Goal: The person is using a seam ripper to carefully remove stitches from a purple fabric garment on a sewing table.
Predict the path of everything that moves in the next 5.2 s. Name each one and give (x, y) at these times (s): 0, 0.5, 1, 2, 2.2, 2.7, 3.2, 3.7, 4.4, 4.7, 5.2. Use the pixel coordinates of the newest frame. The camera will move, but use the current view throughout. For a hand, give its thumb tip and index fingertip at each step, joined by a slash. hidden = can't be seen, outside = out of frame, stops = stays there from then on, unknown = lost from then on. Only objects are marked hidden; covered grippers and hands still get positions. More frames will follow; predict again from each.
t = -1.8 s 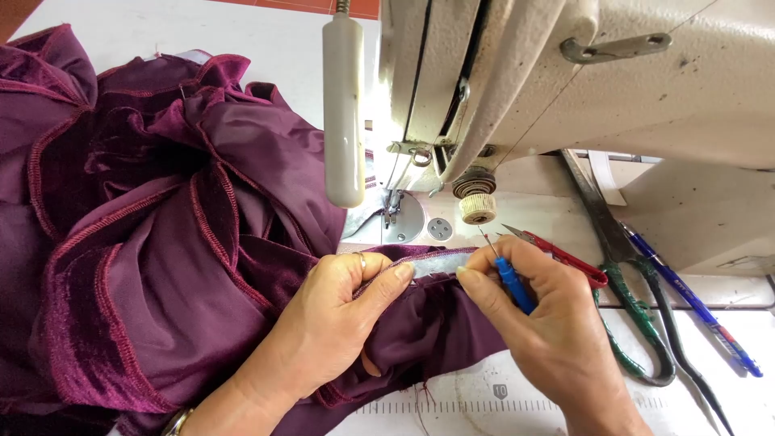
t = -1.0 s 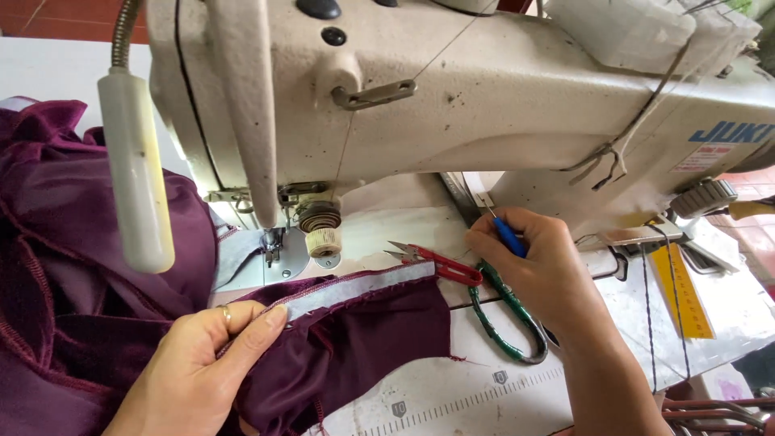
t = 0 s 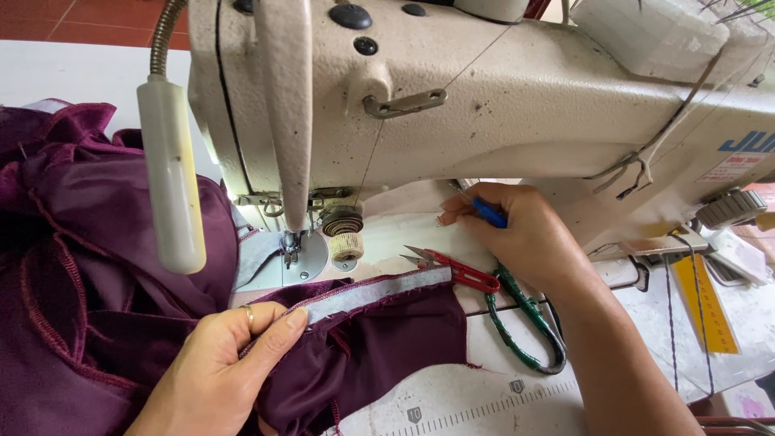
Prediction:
blue seam ripper: (487, 212) (467, 216) (476, 211) (494, 212) (502, 211) (502, 203) (471, 189) (473, 199) (483, 195) (500, 196) (366, 308)
purple velvet garment: (127, 293) (125, 296) (128, 295) (118, 297) (116, 299) (122, 294) (117, 293) (123, 292) (125, 291) (117, 292) (51, 317)
left hand: (301, 312)/(252, 357) (303, 314)/(254, 359) (303, 314)/(267, 362) (307, 314)/(259, 362) (306, 312)/(262, 360) (304, 313)/(263, 363) (303, 313)/(271, 363) (303, 318)/(288, 366) (303, 320)/(300, 361) (305, 314)/(271, 362) (284, 294)/(258, 339)
right hand: (465, 216)/(445, 219) (444, 231)/(446, 234) (450, 219)/(455, 225) (466, 204)/(455, 191) (476, 205)/(463, 198) (476, 197)/(459, 202) (443, 183)/(428, 194) (450, 196)/(431, 196) (461, 189)/(448, 204) (473, 185)/(458, 198) (367, 313)/(338, 335)

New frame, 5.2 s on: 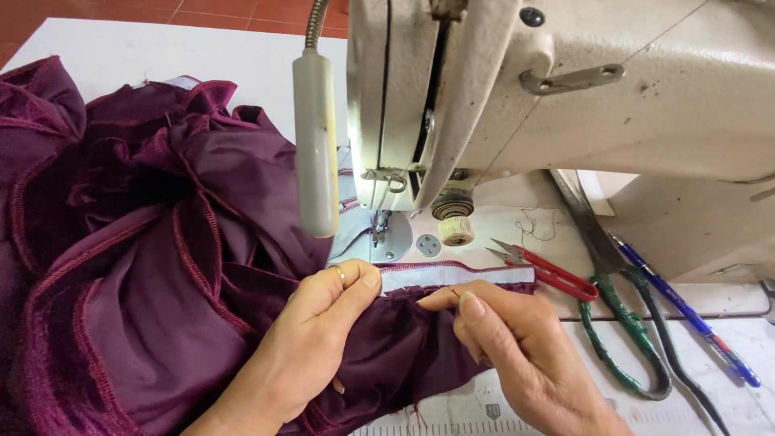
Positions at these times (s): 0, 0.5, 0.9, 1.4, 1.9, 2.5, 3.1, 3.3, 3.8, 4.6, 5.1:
blue seam ripper: (460, 297) (506, 354) (478, 353) (471, 352) (469, 348) (469, 347) (471, 350) (471, 349) (470, 350) (473, 350) (462, 352)
left hand: (377, 271)/(352, 311) (401, 294)/(366, 325) (388, 282)/(343, 314) (389, 284)/(347, 318) (390, 285)/(345, 320) (391, 292)/(402, 319) (393, 291)/(381, 326) (393, 291)/(393, 326) (392, 292)/(396, 322) (393, 290)/(369, 329) (391, 289)/(360, 329)
right hand: (465, 302)/(427, 319) (455, 319)/(426, 318) (439, 331)/(417, 299) (429, 327)/(407, 296) (428, 326)/(409, 298) (429, 322)/(410, 294) (431, 323)/(408, 295) (430, 322)/(410, 295) (431, 324)/(408, 296) (430, 322)/(409, 298) (420, 329)/(404, 300)

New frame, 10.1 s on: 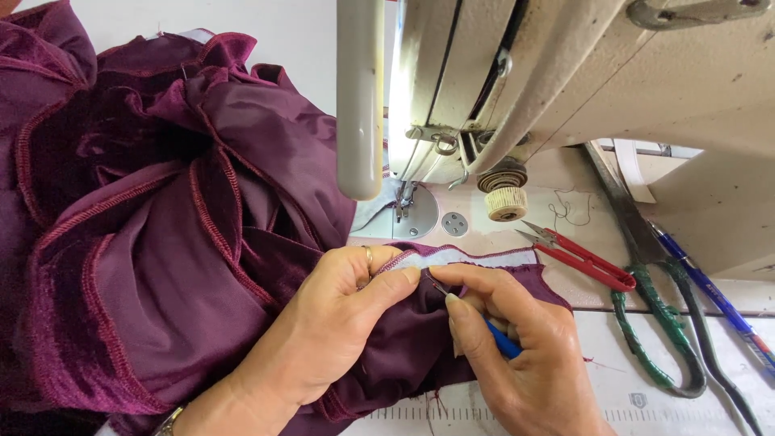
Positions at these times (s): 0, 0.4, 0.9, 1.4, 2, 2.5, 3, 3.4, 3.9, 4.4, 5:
left hand: (419, 267)/(398, 309) (427, 269)/(405, 312) (424, 266)/(406, 306) (422, 265)/(385, 306) (424, 267)/(392, 308) (425, 269)/(406, 309) (438, 276)/(384, 311) (430, 262)/(376, 295) (413, 241)/(363, 287) (422, 262)/(370, 298) (422, 262)/(373, 299)
right hand: (454, 306)/(435, 278) (457, 304)/(437, 277) (457, 307)/(435, 276) (455, 306)/(433, 278) (456, 306)/(433, 278) (456, 306)/(434, 278) (455, 303)/(436, 280) (514, 275)/(495, 258) (468, 299)/(444, 269) (461, 305)/(441, 273) (456, 305)/(437, 274)

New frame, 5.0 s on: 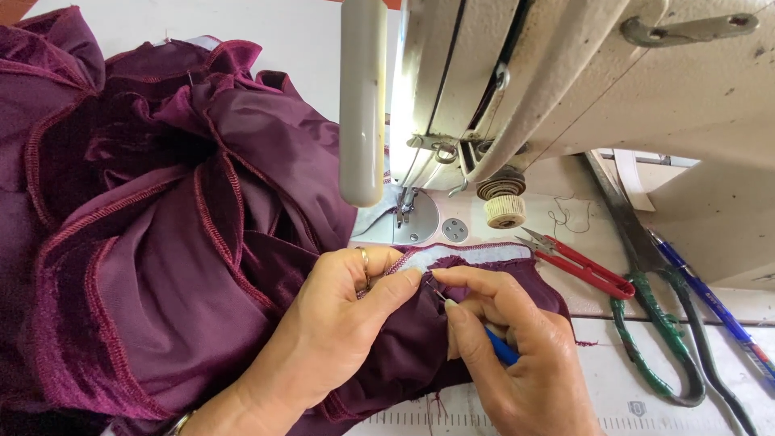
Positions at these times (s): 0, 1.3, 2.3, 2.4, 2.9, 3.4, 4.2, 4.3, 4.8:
blue seam ripper: (496, 344) (496, 344) (497, 342) (497, 342) (497, 345) (496, 343) (494, 345) (494, 345) (481, 277)
left hand: (422, 268)/(372, 304) (424, 271)/(373, 308) (423, 270)/(375, 307) (422, 270)/(371, 305) (423, 274)/(373, 308) (422, 272)/(374, 308) (429, 283)/(413, 322) (430, 279)/(400, 320) (433, 283)/(382, 315)
right hand: (454, 311)/(437, 280) (455, 312)/(438, 286) (453, 314)/(435, 286) (453, 313)/(435, 285) (454, 316)/(435, 288) (451, 314)/(436, 287) (451, 313)/(441, 289) (452, 314)/(442, 290) (486, 289)/(447, 289)

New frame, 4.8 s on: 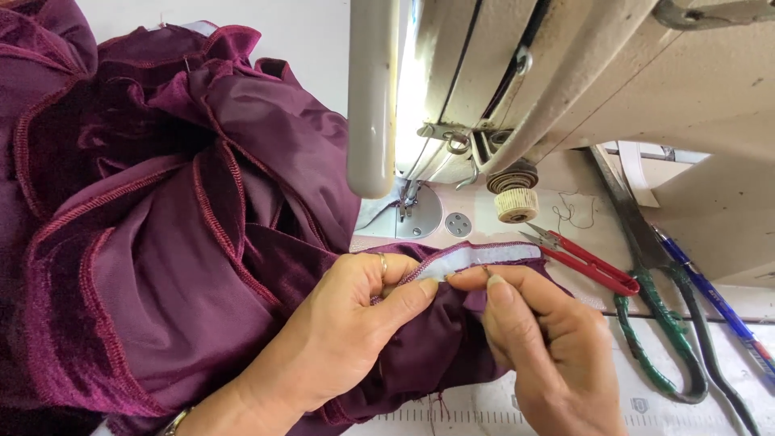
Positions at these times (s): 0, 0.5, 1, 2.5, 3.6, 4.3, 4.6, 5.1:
blue seam ripper: (489, 274) (530, 314) (583, 277) (675, 215) hidden (526, 366) stops
purple velvet garment: (212, 240) (213, 242) (215, 246) (261, 219) (204, 243) stops
left hand: (440, 280)/(388, 312) (439, 275)/(392, 315) (439, 274)/(374, 308) (426, 285)/(410, 326) (397, 295)/(411, 322) (397, 294)/(408, 328) (396, 297)/(411, 329) (389, 301)/(409, 327)
right hand: (495, 286)/(453, 286) (468, 305)/(474, 277) (544, 266)/(544, 286) (666, 215)/(630, 189) (542, 308)/(503, 258) (470, 331)/(448, 280) (468, 322)/(445, 277) (471, 319)/(446, 280)

